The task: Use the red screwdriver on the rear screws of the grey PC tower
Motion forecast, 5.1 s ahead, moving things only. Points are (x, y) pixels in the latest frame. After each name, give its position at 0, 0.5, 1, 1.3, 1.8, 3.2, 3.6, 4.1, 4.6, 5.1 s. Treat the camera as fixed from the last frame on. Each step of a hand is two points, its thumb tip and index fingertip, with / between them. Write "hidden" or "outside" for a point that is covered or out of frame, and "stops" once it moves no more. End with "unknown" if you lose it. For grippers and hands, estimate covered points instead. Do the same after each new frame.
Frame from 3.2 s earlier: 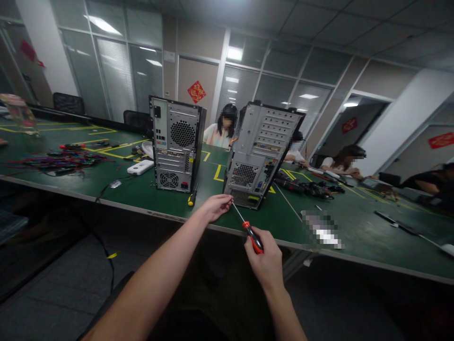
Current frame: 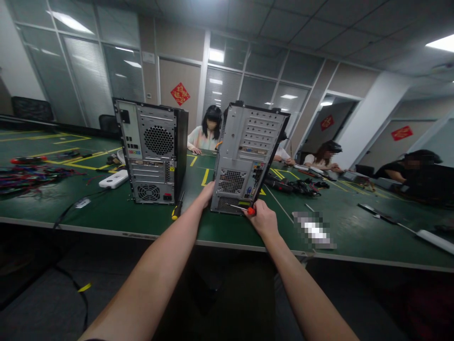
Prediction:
red and black screwdriver: (250, 211) (250, 212) (251, 213) (251, 212) (250, 212) (253, 216) (240, 228) (232, 226) stops
right hand: (247, 207)/(253, 208) (247, 208)/(252, 209) (248, 208)/(253, 210) (249, 208)/(253, 210) (248, 208)/(253, 210) (246, 218)/(256, 220) (240, 237)/(241, 230) (233, 235)/(232, 228) (231, 234)/(230, 227) (230, 233)/(229, 226)

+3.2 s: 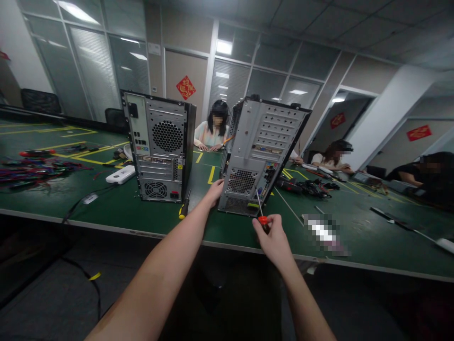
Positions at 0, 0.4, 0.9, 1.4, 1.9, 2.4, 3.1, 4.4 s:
red and black screwdriver: (262, 220) (250, 232) (242, 230) (240, 228) (240, 227) (234, 224) stops
right hand: (255, 221)/(265, 223) (250, 242)/(251, 234) (242, 239)/(242, 232) (240, 238)/(239, 230) (240, 237)/(238, 229) (235, 238)/(233, 231) (235, 232)/(235, 232) (231, 236)/(230, 233)

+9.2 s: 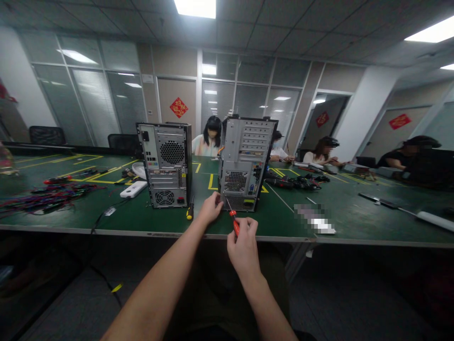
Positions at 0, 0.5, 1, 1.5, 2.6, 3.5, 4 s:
red and black screwdriver: (233, 216) (233, 214) (238, 215) (237, 214) (241, 214) stops
left hand: (222, 203)/(222, 199) (222, 202)/(223, 199) (222, 202)/(223, 198) (222, 202)/(223, 198) (221, 201)/(224, 200) (212, 195)/(215, 198) (215, 196)/(217, 199)
right hand: (236, 230)/(233, 220) (238, 226)/(232, 219) (240, 228)/(241, 219) (242, 228)/(242, 218) (247, 230)/(242, 222) (248, 230)/(240, 222) (253, 229)/(246, 219)

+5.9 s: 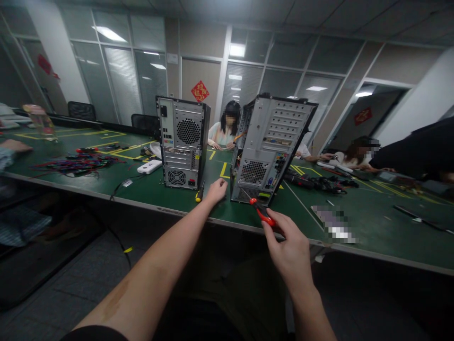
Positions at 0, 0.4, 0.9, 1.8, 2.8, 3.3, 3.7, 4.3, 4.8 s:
right hand: (266, 221)/(265, 209) (266, 220)/(263, 208) (257, 221)/(252, 209) (255, 220)/(252, 208) (257, 221)/(249, 212) (252, 221)/(250, 212) (257, 222)/(248, 211) (252, 220)/(252, 209) (252, 220)/(252, 212)

